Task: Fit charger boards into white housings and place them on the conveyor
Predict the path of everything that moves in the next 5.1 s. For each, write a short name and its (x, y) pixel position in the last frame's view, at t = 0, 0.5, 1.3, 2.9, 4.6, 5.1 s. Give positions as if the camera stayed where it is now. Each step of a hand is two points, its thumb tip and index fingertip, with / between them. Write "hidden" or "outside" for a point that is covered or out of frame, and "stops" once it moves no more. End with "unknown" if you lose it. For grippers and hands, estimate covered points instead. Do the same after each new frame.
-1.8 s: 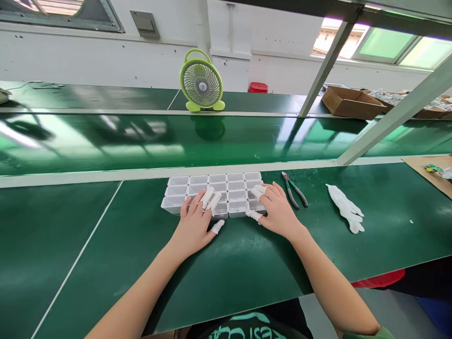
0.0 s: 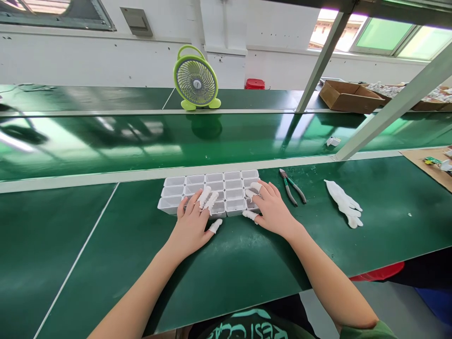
left hand: (216, 218)/(210, 215) (216, 218)/(211, 214) (216, 218)/(212, 211) (216, 219)/(213, 208) (185, 196)/(176, 179) (173, 192)/(168, 178)
right hand: (247, 210)/(247, 200) (248, 210)/(248, 202) (248, 210)/(248, 202) (248, 211)/(248, 204) (263, 179)/(258, 168) (273, 175)/(269, 164)

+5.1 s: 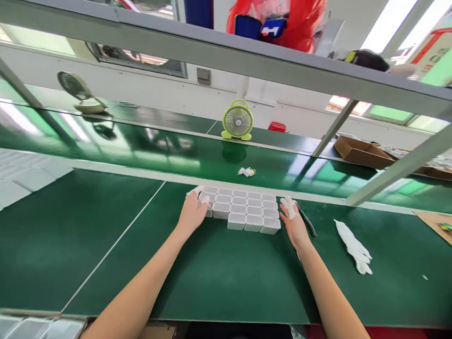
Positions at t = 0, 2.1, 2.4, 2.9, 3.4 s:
cluster of white plastic housings: (238, 208) (251, 203) stops
right hand: (288, 203)/(284, 194) (303, 208)/(297, 201) (304, 208)/(299, 200) (299, 207)/(297, 200) (300, 207)/(295, 199)

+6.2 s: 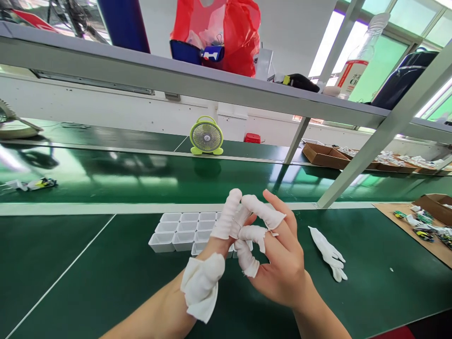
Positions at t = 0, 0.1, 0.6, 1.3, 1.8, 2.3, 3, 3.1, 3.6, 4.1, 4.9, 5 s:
left hand: (230, 222)/(237, 195) (228, 227)/(236, 193) (224, 230)/(233, 197) (232, 225)/(240, 210) (232, 227)/(245, 208) (241, 253)/(250, 258) (223, 263)/(275, 218) (216, 259)/(276, 219) (207, 247)/(264, 210) (199, 235)/(254, 203) (209, 234)/(252, 196) (207, 232)/(252, 196)
right hand: (245, 239)/(241, 243) (244, 240)/(239, 243) (257, 231)/(238, 218) (245, 242)/(227, 222) (251, 232)/(239, 210) (258, 231)/(251, 219) (261, 227)/(257, 213) (261, 226)/(256, 214) (266, 226)/(262, 214) (259, 227)/(246, 206) (241, 236)/(237, 236) (247, 231)/(239, 228)

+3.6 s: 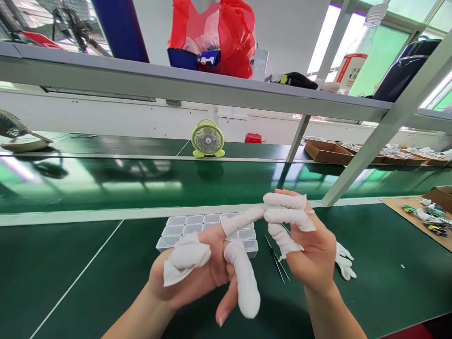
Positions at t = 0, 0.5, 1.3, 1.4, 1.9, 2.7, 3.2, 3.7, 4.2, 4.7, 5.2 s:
left hand: (211, 249)/(267, 210) (203, 238)/(256, 203) (212, 236)/(254, 196) (210, 234)/(254, 197) (208, 231)/(253, 197) (207, 235)/(255, 200) (204, 237)/(256, 201) (206, 239)/(254, 198) (255, 257)/(265, 232) (251, 283)/(254, 213) (250, 277)/(255, 216)
right hand: (269, 226)/(264, 214) (262, 227)/(249, 207) (245, 237)/(241, 237) (250, 232)/(243, 229) (249, 233)/(240, 230) (252, 239)/(238, 237) (262, 225)/(249, 196) (266, 220)/(255, 194) (268, 220)/(248, 193) (258, 222)/(262, 186) (250, 228)/(260, 188)

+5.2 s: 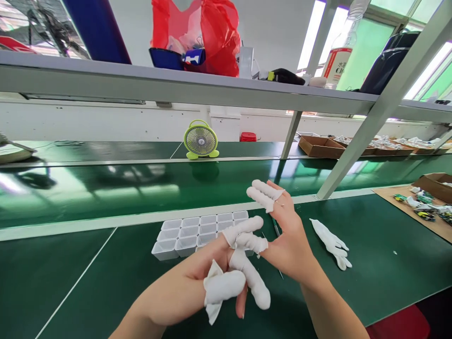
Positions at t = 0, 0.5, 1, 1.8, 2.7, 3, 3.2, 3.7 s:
left hand: (243, 275)/(249, 215) (235, 264)/(252, 215) (236, 265)/(253, 218) (210, 247)/(233, 202) (206, 252)/(232, 203) (200, 250)/(229, 201) (199, 249)/(227, 200) (200, 256)/(233, 206)
right hand: (244, 227)/(251, 186) (244, 227)/(246, 194) (248, 222)/(248, 195) (252, 225)/(251, 199) (252, 221)/(250, 201) (257, 220)/(255, 199) (255, 222)/(252, 202) (244, 232)/(238, 212)

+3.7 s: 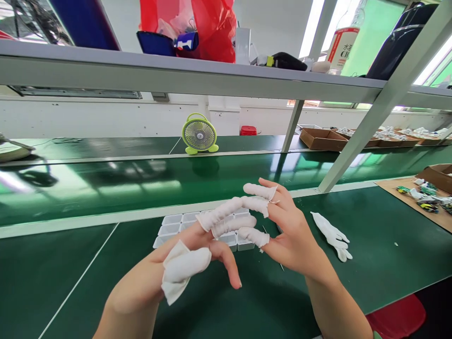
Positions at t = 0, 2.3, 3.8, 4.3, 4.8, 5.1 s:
left hand: (199, 252)/(233, 201) (228, 293)/(222, 199) (235, 282)/(245, 202) (224, 284)/(233, 202) (233, 278)/(244, 203) (230, 281)/(238, 202)
right hand: (245, 226)/(238, 207) (242, 233)/(239, 228) (242, 234)/(243, 230) (253, 225)/(250, 220) (246, 224)/(238, 222) (245, 225)/(242, 225)

